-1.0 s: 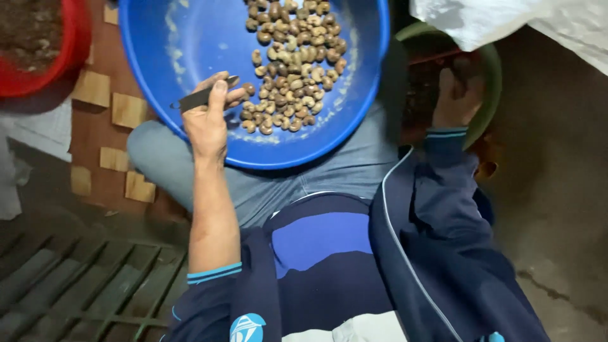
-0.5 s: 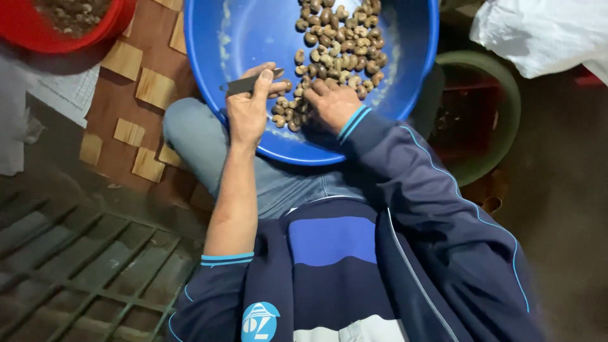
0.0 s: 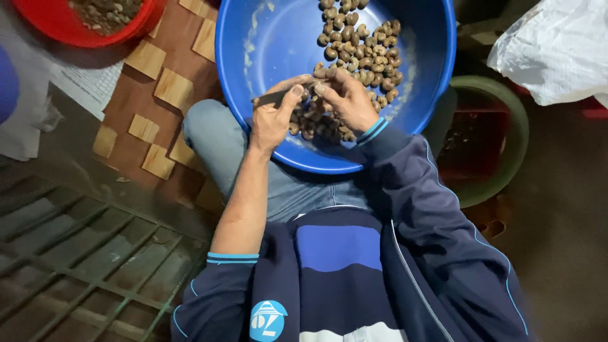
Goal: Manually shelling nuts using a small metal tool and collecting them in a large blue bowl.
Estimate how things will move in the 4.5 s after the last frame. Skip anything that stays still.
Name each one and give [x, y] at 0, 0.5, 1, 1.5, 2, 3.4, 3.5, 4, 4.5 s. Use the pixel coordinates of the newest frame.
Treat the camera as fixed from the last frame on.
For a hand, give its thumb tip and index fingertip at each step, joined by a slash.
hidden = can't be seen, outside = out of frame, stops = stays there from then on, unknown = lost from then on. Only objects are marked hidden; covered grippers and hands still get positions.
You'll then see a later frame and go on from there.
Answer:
left hand: [301, 86]/[309, 77] [303, 86]/[311, 77] [299, 87]/[307, 78] [304, 89]/[311, 81] [312, 91]/[317, 86] [311, 96]/[316, 90] [309, 93]/[311, 90] [309, 92]/[311, 91] [302, 89]/[305, 83]
right hand: [318, 87]/[316, 75] [315, 95]/[317, 75] [318, 93]/[320, 75] [314, 95]/[318, 70] [320, 103]/[325, 80] [317, 103]/[320, 83] [316, 107]/[319, 86] [468, 113]/[484, 108] [495, 114]/[500, 110]

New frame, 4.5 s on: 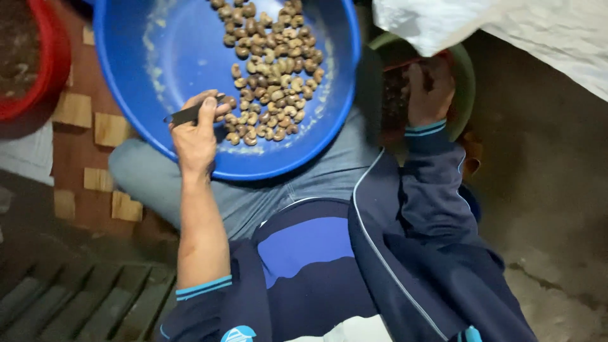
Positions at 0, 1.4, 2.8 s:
small dark metal shelling knife: [189, 114] [181, 124] [175, 117]
left hand: [211, 103]/[214, 94] [199, 105]/[205, 97] [196, 101]/[196, 90]
right hand: [415, 67]/[419, 61] [227, 101]/[219, 81] [412, 97]/[426, 87]

